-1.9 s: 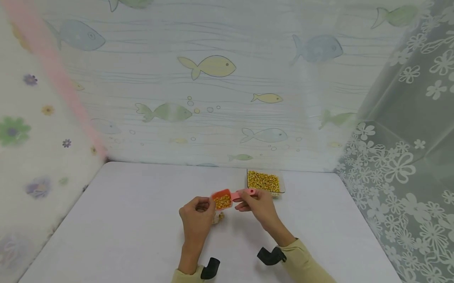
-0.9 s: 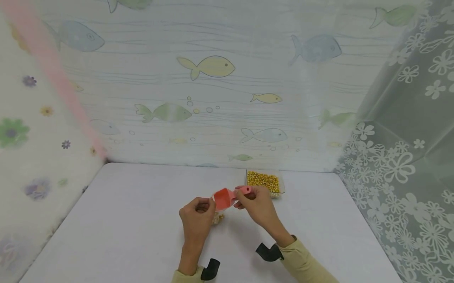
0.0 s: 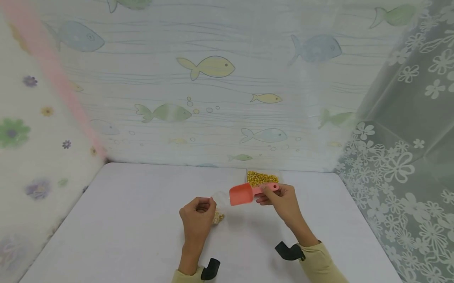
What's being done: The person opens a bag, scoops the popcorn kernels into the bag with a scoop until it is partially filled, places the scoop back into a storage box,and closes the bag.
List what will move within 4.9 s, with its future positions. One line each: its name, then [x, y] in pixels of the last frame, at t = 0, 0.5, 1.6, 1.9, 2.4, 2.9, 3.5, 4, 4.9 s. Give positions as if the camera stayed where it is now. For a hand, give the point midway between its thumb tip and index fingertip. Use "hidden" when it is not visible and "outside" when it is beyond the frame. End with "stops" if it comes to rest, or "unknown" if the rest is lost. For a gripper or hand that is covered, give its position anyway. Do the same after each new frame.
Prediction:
pink plastic scoop: [243, 194] [267, 186] [273, 184] [273, 185] [272, 185] [272, 183] [274, 178] [270, 177] [247, 195]
right hand: [258, 188] [284, 182] [284, 180] [285, 182] [285, 183] [287, 185] [290, 181] [287, 180] [267, 194]

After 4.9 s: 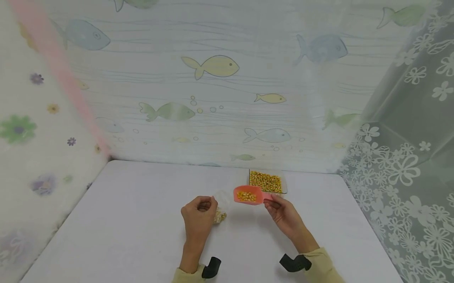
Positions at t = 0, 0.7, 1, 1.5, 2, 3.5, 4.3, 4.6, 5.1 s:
pink plastic scoop: [250, 195] [233, 200] [231, 198] [228, 201] [226, 201] [246, 191] [286, 181] [278, 183] [275, 185]
right hand: [269, 194] [252, 197] [250, 196] [246, 198] [241, 196] [263, 187] [299, 180] [288, 179] [287, 181]

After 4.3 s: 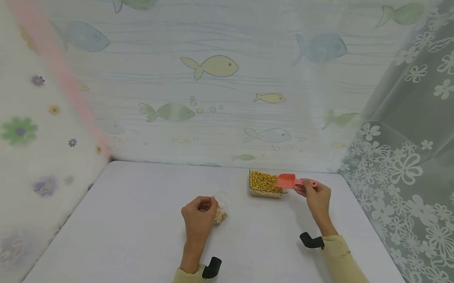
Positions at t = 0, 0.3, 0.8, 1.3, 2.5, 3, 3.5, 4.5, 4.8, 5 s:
pink plastic scoop: [287, 181] [279, 183] [276, 185] [274, 184] [275, 179] [276, 177] [272, 181] [246, 190] [234, 197] [232, 195]
right hand: [300, 180] [289, 179] [288, 181] [286, 182] [292, 183] [293, 182] [290, 185] [265, 190] [254, 194] [250, 193]

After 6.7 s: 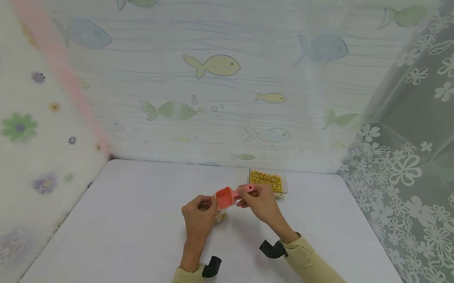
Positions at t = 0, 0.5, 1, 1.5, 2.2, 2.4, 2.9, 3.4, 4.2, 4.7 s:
pink plastic scoop: [226, 198] [230, 194] [264, 183] [281, 183] [280, 177] [276, 180] [275, 183] [274, 184] [273, 181] [277, 177]
right hand: [235, 191] [242, 188] [280, 179] [293, 179] [288, 173] [285, 175] [286, 180] [285, 182] [290, 185] [294, 183]

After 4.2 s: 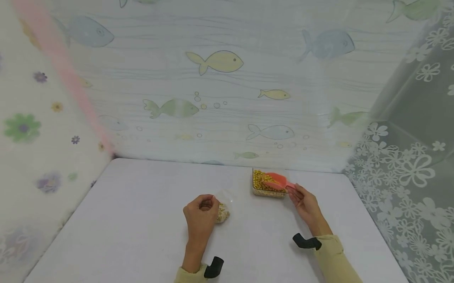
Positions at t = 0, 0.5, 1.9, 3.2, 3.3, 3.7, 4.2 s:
pink plastic scoop: [276, 181] [281, 177] [268, 195] [241, 211] [240, 211] [238, 213] [238, 214]
small clear plastic bag: [223, 208] [224, 208] [231, 223] [232, 232] stops
left hand: [214, 198] [215, 198] [222, 213] [223, 216] stops
right hand: [293, 184] [298, 182] [287, 198] [260, 206] [259, 206] [254, 206] [248, 205]

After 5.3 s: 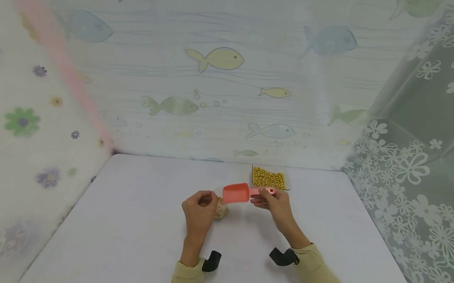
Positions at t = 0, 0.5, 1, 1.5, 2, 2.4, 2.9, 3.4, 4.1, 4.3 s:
pink plastic scoop: [238, 193] [271, 183] [282, 178] [274, 176] [272, 177] [270, 179] [271, 178] stops
right hand: [255, 190] [288, 181] [295, 176] [286, 172] [284, 175] [283, 178] [286, 181] [290, 181] stops

